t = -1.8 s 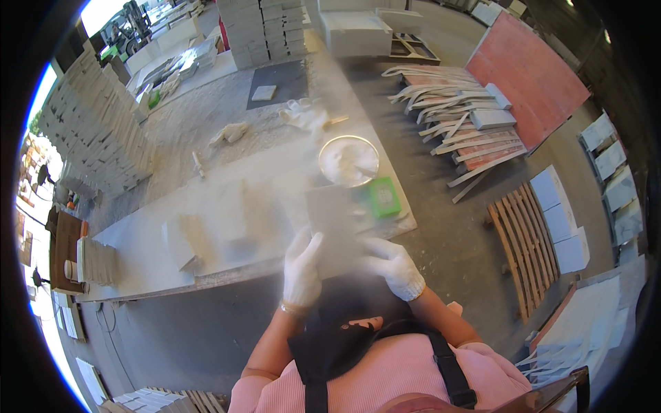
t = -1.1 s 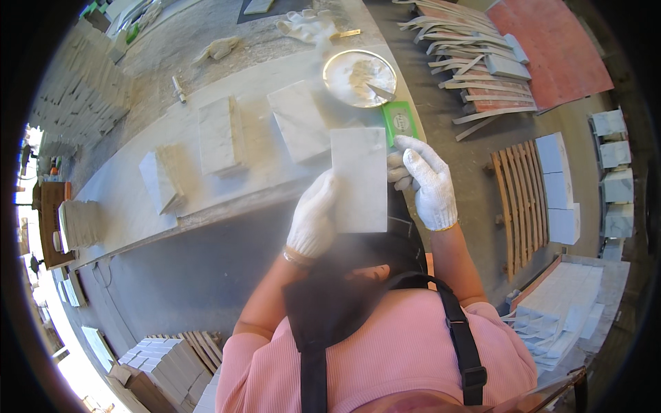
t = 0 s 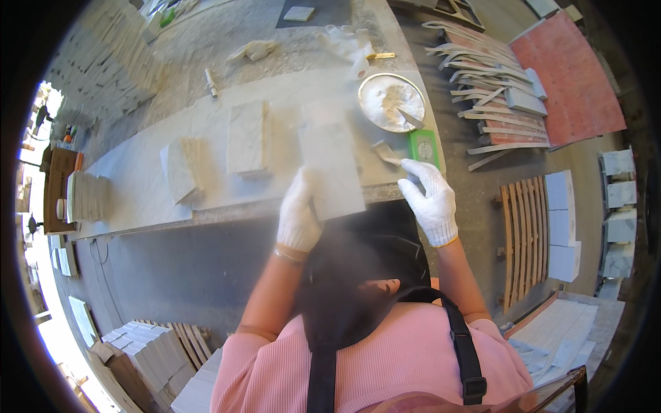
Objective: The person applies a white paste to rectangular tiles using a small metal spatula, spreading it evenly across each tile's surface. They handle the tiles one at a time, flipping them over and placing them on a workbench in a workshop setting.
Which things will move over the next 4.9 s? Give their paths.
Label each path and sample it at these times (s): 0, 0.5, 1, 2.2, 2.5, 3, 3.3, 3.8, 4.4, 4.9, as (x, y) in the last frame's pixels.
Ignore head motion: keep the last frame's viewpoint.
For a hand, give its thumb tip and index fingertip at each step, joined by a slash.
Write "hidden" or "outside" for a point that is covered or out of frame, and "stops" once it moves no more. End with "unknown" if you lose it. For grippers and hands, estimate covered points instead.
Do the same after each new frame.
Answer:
rectangular white marble tile: (333, 171) (340, 180) (348, 189) (348, 187) (348, 189) (347, 188) (350, 188) (348, 188) (346, 179) (347, 179)
small beige scraper: (385, 152) (383, 150) (355, 142) (347, 147) (335, 151) (330, 147) (338, 168) (391, 143) (378, 158) (378, 158)
left hand: (302, 172)/(323, 166) (324, 181)/(335, 167) (340, 191)/(346, 181) (341, 189)/(345, 179) (342, 191)/(345, 180) (341, 191)/(345, 180) (341, 191)/(344, 180) (335, 187)/(344, 180) (316, 179)/(332, 172) (321, 185)/(335, 172)
right hand: (401, 184)/(405, 162) (397, 161)/(399, 156) (371, 160)/(368, 144) (369, 155)/(357, 148) (357, 157)/(336, 150) (353, 157)/(344, 151) (364, 179)/(341, 167) (405, 157)/(400, 147) (392, 156)/(387, 145) (375, 194)/(369, 181)

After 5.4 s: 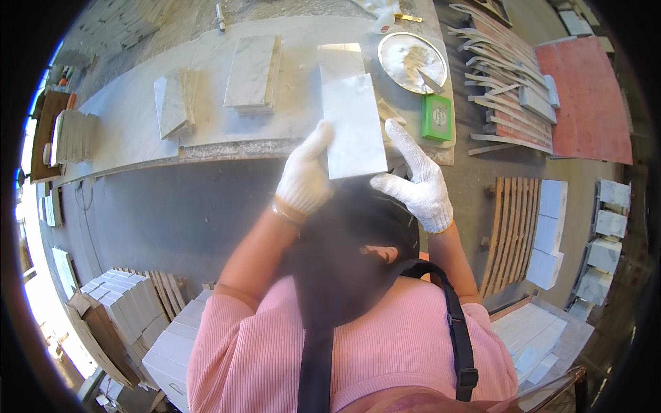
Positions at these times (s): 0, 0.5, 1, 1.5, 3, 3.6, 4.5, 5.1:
rectangular white marble tile: (354, 126) (367, 138) (392, 154) (383, 156) (373, 137) (381, 145) (407, 167) (396, 112)
left hand: (324, 121)/(342, 115) (339, 125)/(363, 130) (346, 146)/(358, 157) (390, 170)/(397, 131) (381, 153)/(381, 130) (386, 169)/(387, 145) (403, 224)/(437, 139) (409, 163)/(407, 89)
right hand: (373, 185)/(387, 128) (376, 177)/(380, 143) (413, 150)/(412, 134) (403, 149)/(399, 136) (401, 118)/(396, 116) (395, 144)/(397, 126) (428, 159)/(416, 138) (469, 107)/(477, 92)

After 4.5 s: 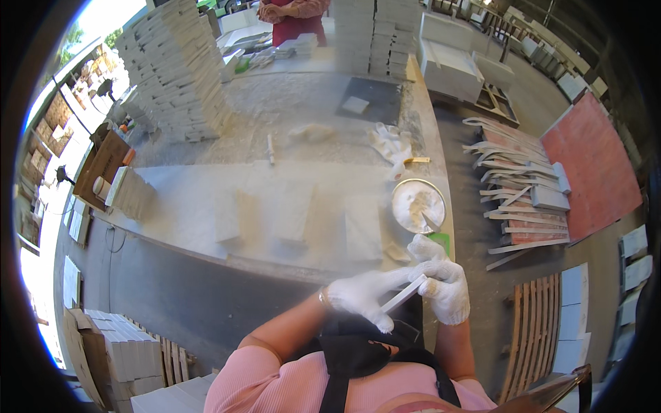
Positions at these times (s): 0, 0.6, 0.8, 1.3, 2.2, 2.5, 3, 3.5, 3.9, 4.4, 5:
rectangular white marble tile: (403, 295) (399, 253) (392, 231) (387, 228) (388, 230) (388, 231) (378, 234) (376, 230) (375, 229) (372, 231) (369, 231)
small metal spatula: (431, 223) (431, 223) (431, 223) (433, 218) (426, 222) (431, 216) (437, 212) (427, 216) (428, 230) (413, 230) (412, 218)
left hand: (394, 335)/(430, 271) (406, 292)/(409, 232) (407, 262)/(394, 211) (403, 256)/(393, 216) (403, 251)/(391, 212) (403, 252)/(390, 212) (377, 238)/(376, 209) (379, 233)/(379, 206) (372, 233)/(378, 204) (371, 235)/(378, 205) (369, 230)/(376, 210)
right hand: (418, 289)/(412, 273) (462, 238)/(470, 223) (446, 233)/(457, 219) (432, 230)/(435, 220) (425, 235)/(424, 224) (437, 229)/(438, 221) (448, 220)/(448, 214) (438, 225)/(436, 216) (440, 239)/(441, 232) (415, 239)/(414, 233) (415, 228)/(404, 222)

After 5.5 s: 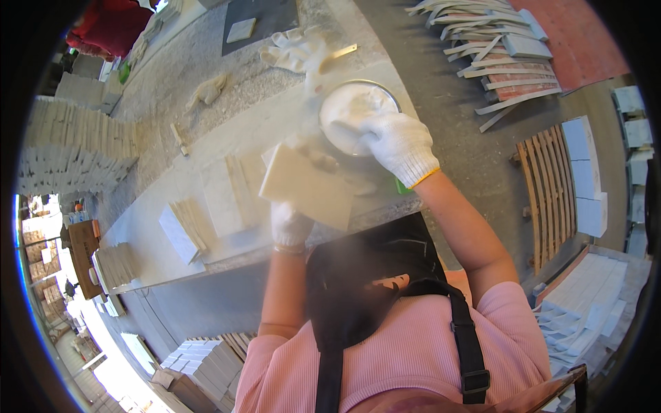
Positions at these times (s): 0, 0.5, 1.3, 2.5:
rectangular white marble tile: (306, 187) (309, 186) (323, 174) (354, 148)
small metal spatula: (350, 127) (371, 125) (383, 123) (371, 112)
left hand: (296, 202)/(304, 146) (303, 206)/(309, 143) (352, 211)/(325, 143) (379, 186)/(344, 109)
right hand: (369, 137)/(364, 132) (391, 121)/(391, 116) (397, 124)/(393, 118) (401, 112)/(392, 100)

